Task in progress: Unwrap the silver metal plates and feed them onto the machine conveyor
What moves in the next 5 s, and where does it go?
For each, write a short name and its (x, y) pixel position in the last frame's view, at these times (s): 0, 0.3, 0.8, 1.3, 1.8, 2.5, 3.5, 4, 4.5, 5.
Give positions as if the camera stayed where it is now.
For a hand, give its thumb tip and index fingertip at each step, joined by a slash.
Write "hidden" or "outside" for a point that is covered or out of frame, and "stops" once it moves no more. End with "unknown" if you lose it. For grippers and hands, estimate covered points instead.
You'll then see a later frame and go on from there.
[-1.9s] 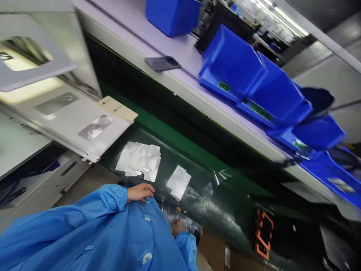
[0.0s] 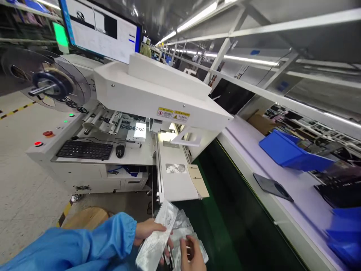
silver metal plate: (161, 230) (166, 217) (174, 199) (179, 188) (180, 184) (186, 187) stops
silver metal plate: (153, 245) (149, 238) (141, 227) (134, 218) (137, 214) outside (187, 261) (183, 256) stops
clear plastic wrapper: (155, 241) (150, 237) (140, 230) (132, 224) (135, 220) outside outside outside outside hidden

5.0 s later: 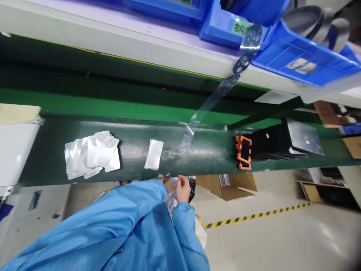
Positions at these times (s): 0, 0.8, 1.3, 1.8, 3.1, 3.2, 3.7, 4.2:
silver metal plate: hidden (170, 156) (174, 168) (114, 168) outside outside hidden hidden
silver metal plate: (154, 154) (154, 154) (151, 154) (125, 168) outside outside outside (77, 145)
clear plastic wrapper: hidden (151, 155) (150, 154) (123, 173) outside outside outside outside
right hand: (178, 178)/(177, 176) (173, 157)/(175, 157) (176, 169)/(178, 167) (132, 167)/(134, 160) outside outside outside (70, 125)/(74, 129)

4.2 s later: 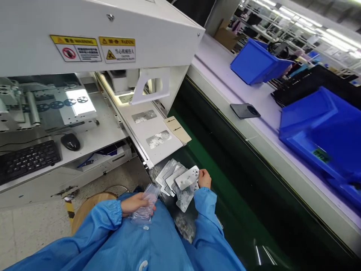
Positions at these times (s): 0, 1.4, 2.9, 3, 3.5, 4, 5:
silver metal plate: (187, 178) (189, 189) hidden hidden hidden hidden hidden
silver metal plate: hidden hidden (166, 199) (167, 195) (166, 163) (162, 144) (159, 137)
silver metal plate: hidden (209, 235) (159, 199) (162, 202) (144, 194) (126, 195) (149, 189)
clear plastic wrapper: hidden (211, 241) (159, 214) (159, 216) (144, 206) (130, 203) (149, 198)
left hand: (153, 206)/(155, 202) (214, 249)/(210, 232) (165, 210)/(168, 201) (161, 219)/(165, 207) (146, 215)/(150, 203) (135, 205)/(135, 197) (154, 203)/(156, 195)

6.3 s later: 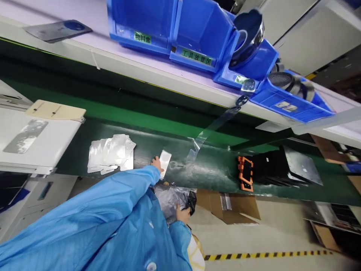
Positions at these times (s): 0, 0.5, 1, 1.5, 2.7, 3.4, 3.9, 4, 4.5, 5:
silver metal plate: hidden (162, 165) (165, 159) (94, 167) (41, 136) (23, 135) stops
silver metal plate: (164, 163) (145, 162) (130, 161) (77, 185) outside (4, 208) (82, 142) (101, 143) (107, 149) hidden
silver metal plate: hidden hidden hidden hidden hidden hidden hidden hidden (148, 162) (164, 165)
clear plastic wrapper: (164, 165) (145, 164) (129, 164) (70, 196) outside outside (14, 203) (14, 204) (110, 190) hidden
clear plastic wrapper: hidden hidden hidden hidden hidden hidden hidden hidden (148, 163) (164, 166)
left hand: (165, 164)/(162, 160) (149, 162)/(149, 160) (136, 155)/(141, 157) (83, 175)/(103, 176) (4, 214)/(42, 201) (8, 207)/(44, 196) (44, 195)/(64, 193) (43, 196)/(66, 192) (128, 180)/(127, 181) (174, 164)/(171, 161)
right hand: (177, 201)/(180, 201) (161, 166)/(167, 163) (162, 161)/(162, 160) (98, 153)/(103, 152) (26, 146)/(30, 135) outside/(9, 157) (79, 124)/(86, 127) (98, 126)/(103, 129) (122, 182)/(124, 177) (179, 195)/(183, 190)

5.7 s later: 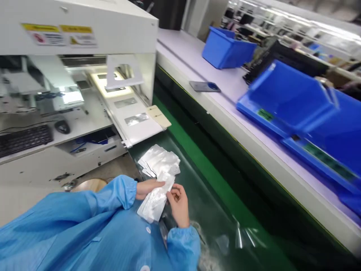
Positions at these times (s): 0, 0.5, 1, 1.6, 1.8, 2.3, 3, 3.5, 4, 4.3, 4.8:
silver metal plate: (158, 196) (123, 168) (138, 124) (140, 128) (136, 119) stops
silver metal plate: hidden hidden hidden (150, 133) (149, 130) (164, 166) (167, 172) (167, 172) hidden hidden hidden
clear plastic wrapper: (155, 202) (125, 176) (96, 162) (97, 157) (97, 158) (117, 160) (135, 185) (155, 230) (161, 235) hidden hidden
left hand: (167, 183)/(169, 192) (128, 178)/(140, 181) (106, 160)/(116, 161) (104, 155)/(116, 158) (104, 155)/(116, 157) (123, 161)/(129, 164) (141, 188)/(145, 184) (156, 222)/(157, 216) (151, 151)/(147, 149) (158, 154)/(155, 152) (161, 156)/(160, 158)
right hand: (169, 191)/(172, 186) (133, 154)/(137, 158) (150, 117)/(153, 119) (153, 121)/(154, 122) (152, 119)/(154, 119) (169, 153)/(173, 155) (174, 163)/(179, 161) (158, 234)/(158, 235) (174, 211)/(175, 211) (165, 166)/(174, 167) (165, 165)/(172, 168)

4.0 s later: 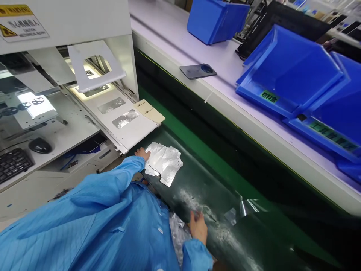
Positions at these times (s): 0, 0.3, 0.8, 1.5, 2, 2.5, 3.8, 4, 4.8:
left hand: (150, 151)/(146, 148) (158, 152)/(154, 150) (162, 153)/(161, 155) (154, 153)/(152, 153) (157, 153)/(157, 153) (161, 156)/(162, 157) (159, 153)/(161, 155) (157, 152)/(160, 154) (166, 160)/(168, 153)
right hand: (186, 205)/(186, 203) (168, 162)/(177, 160) (167, 161)/(175, 162) (172, 168)/(177, 168) (169, 165)/(173, 164) unknown

